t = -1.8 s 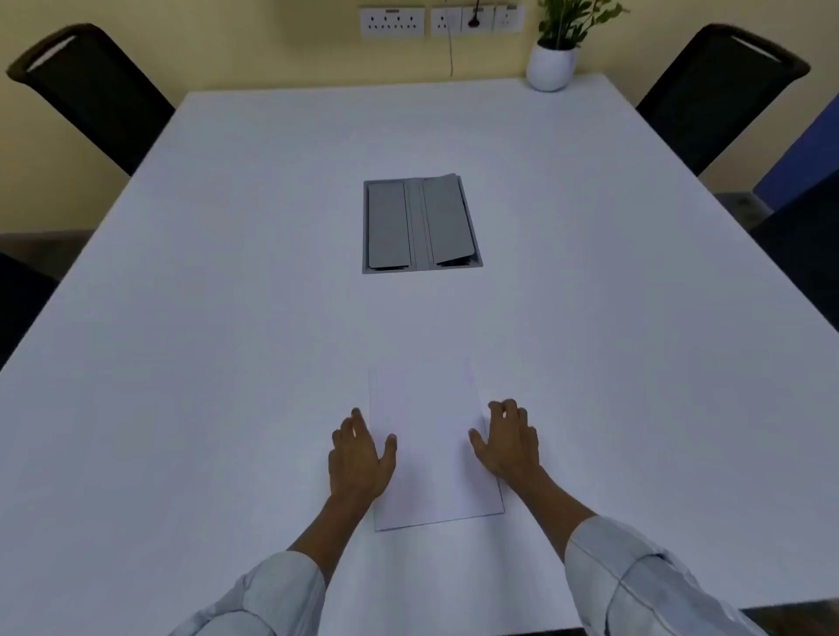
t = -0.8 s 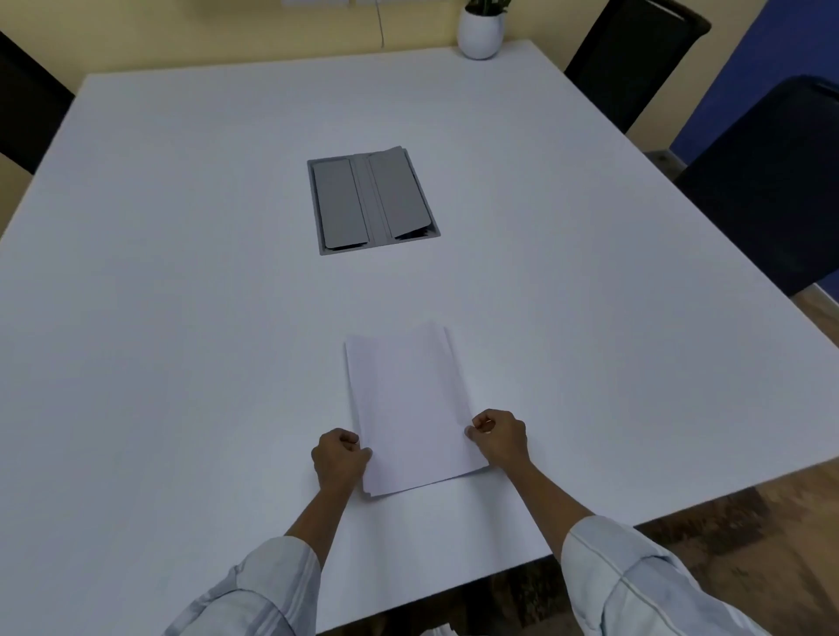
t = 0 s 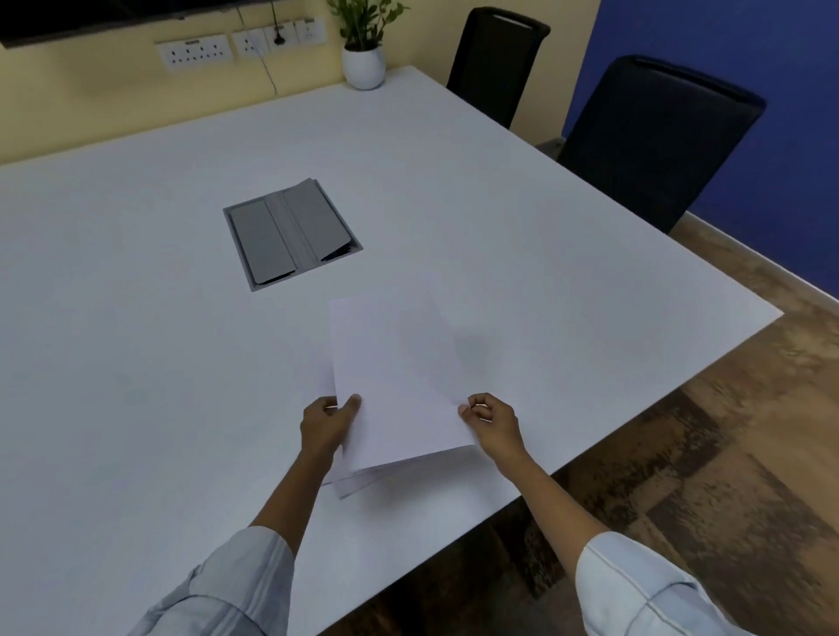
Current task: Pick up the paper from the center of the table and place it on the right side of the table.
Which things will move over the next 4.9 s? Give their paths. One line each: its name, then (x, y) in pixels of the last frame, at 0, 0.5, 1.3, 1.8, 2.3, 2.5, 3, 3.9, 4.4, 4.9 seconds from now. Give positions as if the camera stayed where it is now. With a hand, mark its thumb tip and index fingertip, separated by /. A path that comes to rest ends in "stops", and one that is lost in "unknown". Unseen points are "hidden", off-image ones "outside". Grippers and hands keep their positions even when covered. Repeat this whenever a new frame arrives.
white paper sheet: (396, 375) (612, 310) outside outside (811, 11) outside outside (443, 6) (422, 83) (424, 113)
left hand: (355, 398)/(344, 405) (561, 321)/(557, 333) (828, 125)/(811, 151) outside (796, 16)/(804, 20) outside outside (465, 24)/(461, 14) (446, 86)/(438, 85) (451, 112)/(441, 117)
right hand: (462, 407)/(466, 411) (676, 371)/(682, 374) outside outside outside/(836, 45) (786, 14)/(778, 21) outside outside (435, 67)/(434, 64) (433, 94)/(432, 90)

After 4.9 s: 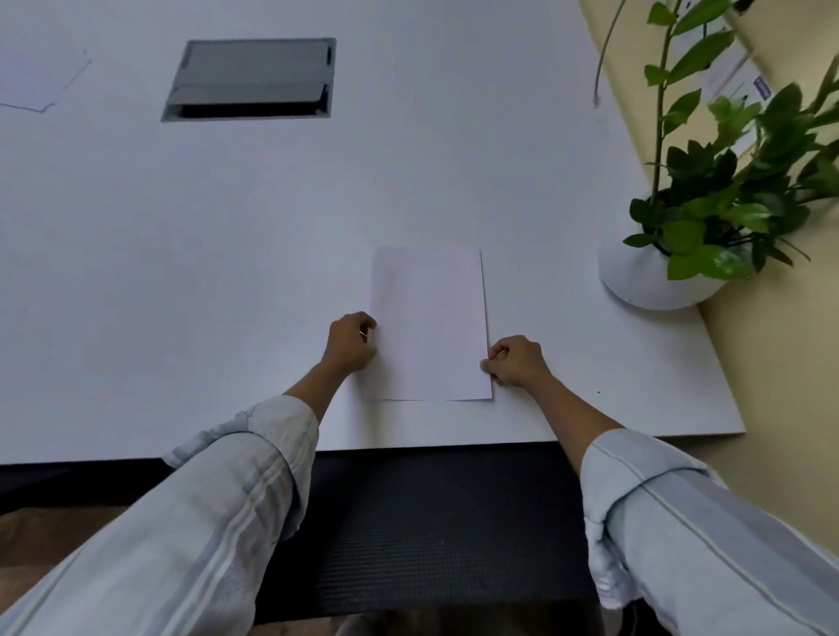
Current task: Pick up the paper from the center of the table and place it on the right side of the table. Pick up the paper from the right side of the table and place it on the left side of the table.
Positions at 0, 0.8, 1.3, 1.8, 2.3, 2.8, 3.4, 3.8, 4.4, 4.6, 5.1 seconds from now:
left hand: (366, 353)/(373, 331) (380, 397)/(378, 354) (372, 393)/(369, 336) (133, 365)/(122, 313) unknown
right hand: (485, 368)/(491, 365) (464, 390)/(468, 351) (470, 383)/(476, 339) (296, 354)/(311, 308) unknown

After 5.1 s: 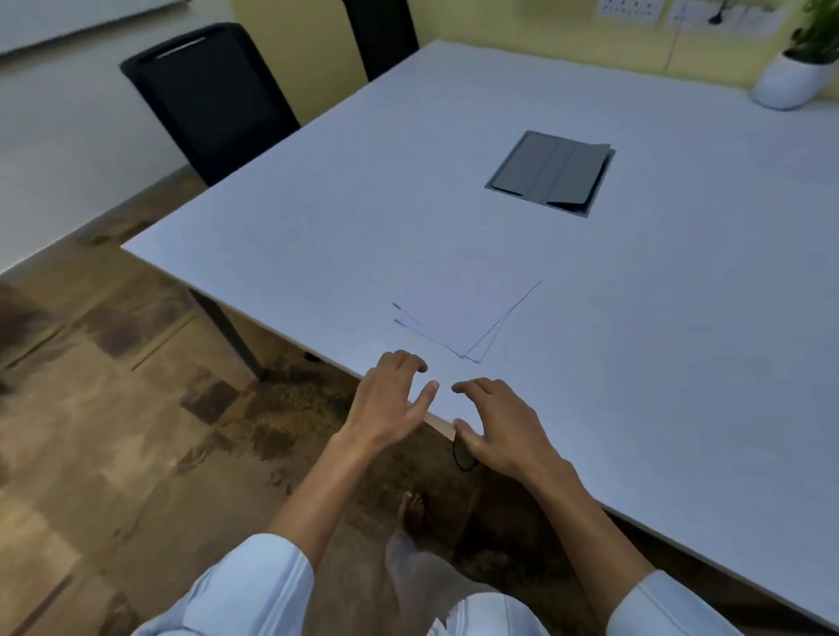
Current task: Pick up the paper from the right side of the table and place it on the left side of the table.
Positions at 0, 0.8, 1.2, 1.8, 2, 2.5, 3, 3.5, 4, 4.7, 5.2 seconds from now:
white paper sheet: (465, 298) (465, 298) (464, 293) (484, 276) (494, 277) (610, 344) outside outside outside outside outside
left hand: (434, 380)/(423, 365) (424, 292)/(413, 273) (423, 283)/(420, 278) (430, 259)/(431, 259) (439, 262)/(446, 256) (567, 296)/(553, 307) (822, 397)/(812, 409) outside outside outside outside
right hand: (456, 418)/(453, 383) (454, 327)/(465, 329) (454, 332)/(481, 329) (471, 321)/(474, 331) (486, 325)/(486, 334) (594, 429)/(596, 421) outside outside outside outside outside

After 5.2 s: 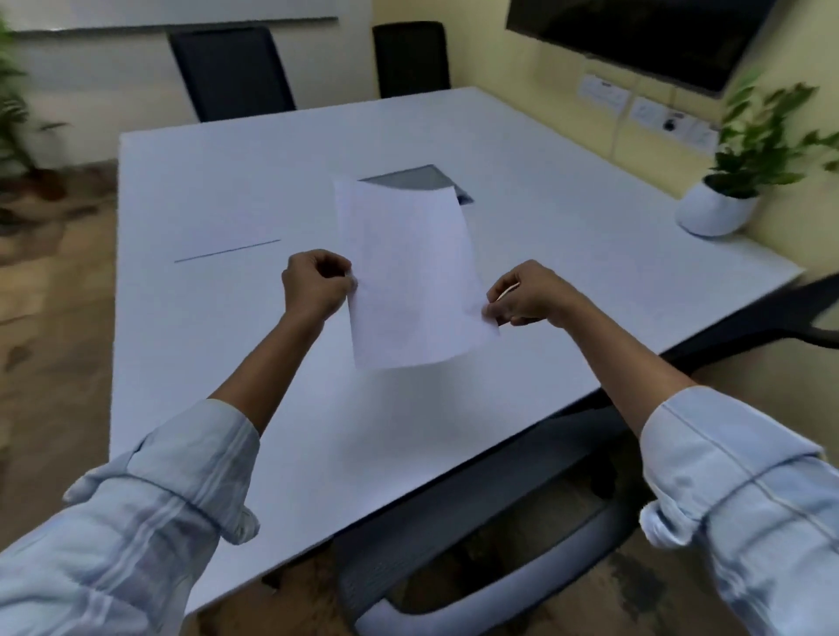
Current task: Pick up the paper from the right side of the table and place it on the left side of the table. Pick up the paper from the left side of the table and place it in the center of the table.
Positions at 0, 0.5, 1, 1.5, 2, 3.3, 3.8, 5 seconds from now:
white paper sheet: (413, 274) (415, 341) (406, 361) (395, 377) (391, 370) stops
left hand: (353, 284)/(352, 268) (367, 347)/(373, 338) (357, 382)/(364, 370) (353, 398)/(352, 389) (370, 399)/(354, 385) (304, 395)/(273, 374) outside (101, 203)/(105, 204)
right hand: (487, 316)/(493, 307) (484, 361)/(488, 351) (470, 378)/(471, 369) (458, 393)/(460, 386) (462, 382)/(463, 379) (377, 386)/(376, 354) (44, 381)/(49, 335) (120, 229)/(139, 227)

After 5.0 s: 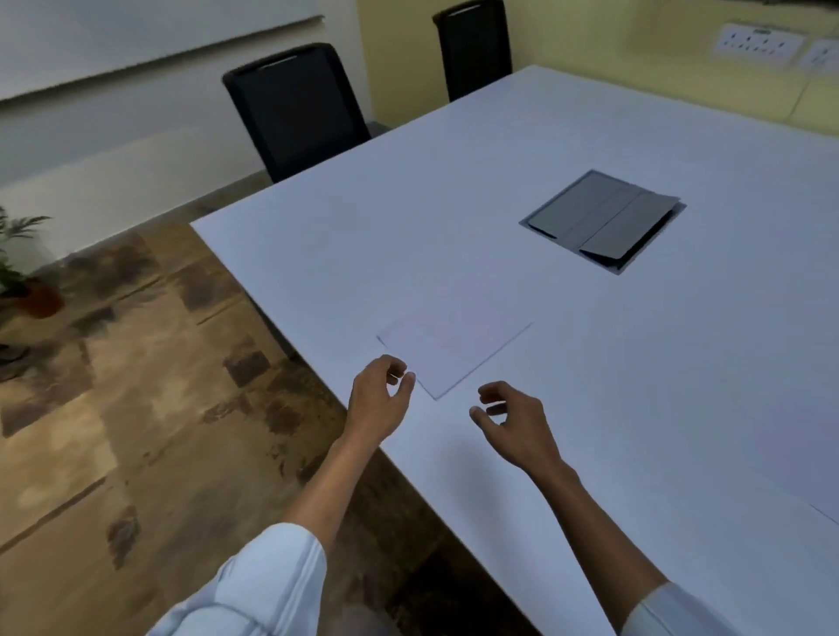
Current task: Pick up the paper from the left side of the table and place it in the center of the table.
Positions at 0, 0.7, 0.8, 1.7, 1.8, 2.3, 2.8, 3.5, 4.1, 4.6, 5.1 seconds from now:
white paper sheet: (454, 332) (454, 332) (450, 332) (401, 229) (379, 210) (257, 122) (226, 58) (251, 15) outside outside outside
left hand: (412, 373)/(405, 370) (401, 336)/(393, 318) (399, 336)/(392, 323) (337, 248)/(342, 242) (317, 226)/(323, 221) (207, 120)/(214, 123) (182, 57)/(190, 57) (223, 5)/(224, 4) outside outside outside
right hand: (473, 409)/(480, 393) (446, 373)/(473, 375) (444, 372)/(471, 375) (408, 259)/(410, 257) (387, 236)/(392, 236) (253, 144)/(257, 142) (218, 76)/(220, 73) (233, 25)/(236, 27) outside/(300, 0) outside outside

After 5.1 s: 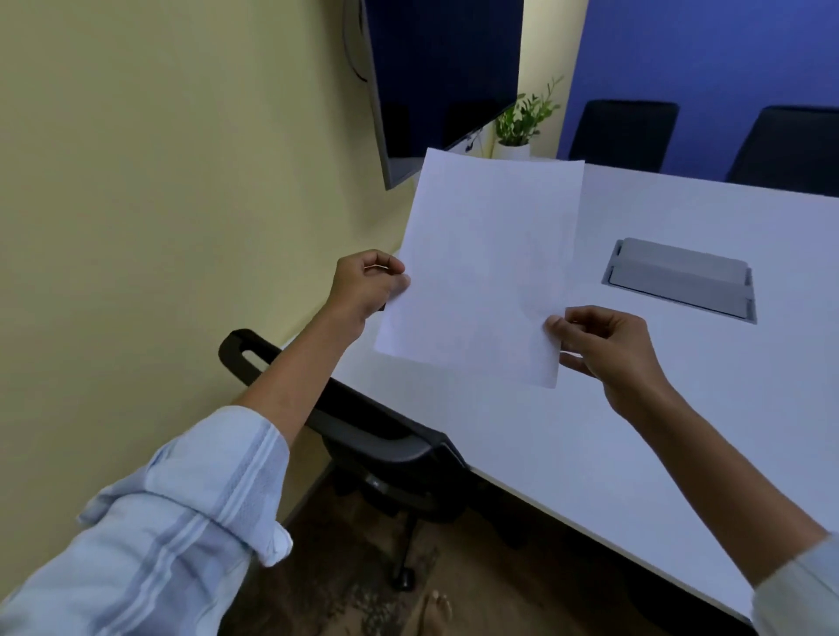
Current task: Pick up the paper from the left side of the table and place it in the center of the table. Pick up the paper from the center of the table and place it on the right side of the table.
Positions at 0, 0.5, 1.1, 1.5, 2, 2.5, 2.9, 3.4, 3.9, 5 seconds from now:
white paper sheet: (485, 266) (429, 284) (409, 352) (409, 350) (409, 350) (412, 351) (410, 350) (410, 350) hidden hidden
left hand: (406, 284)/(401, 274) (374, 304)/(377, 290) (369, 350)/(371, 341) (370, 351)/(370, 342) (373, 352)/(371, 343) (370, 353)/(371, 342) (376, 350)/(378, 339) (467, 305)/(465, 295) outside unknown
right hand: (552, 317)/(553, 319) (463, 318)/(467, 315) (432, 381)/(437, 381) (429, 380)/(434, 381) (431, 382)/(437, 380) (438, 389)/(441, 387) (442, 375)/(450, 374) (489, 337)/(504, 335) outside unknown

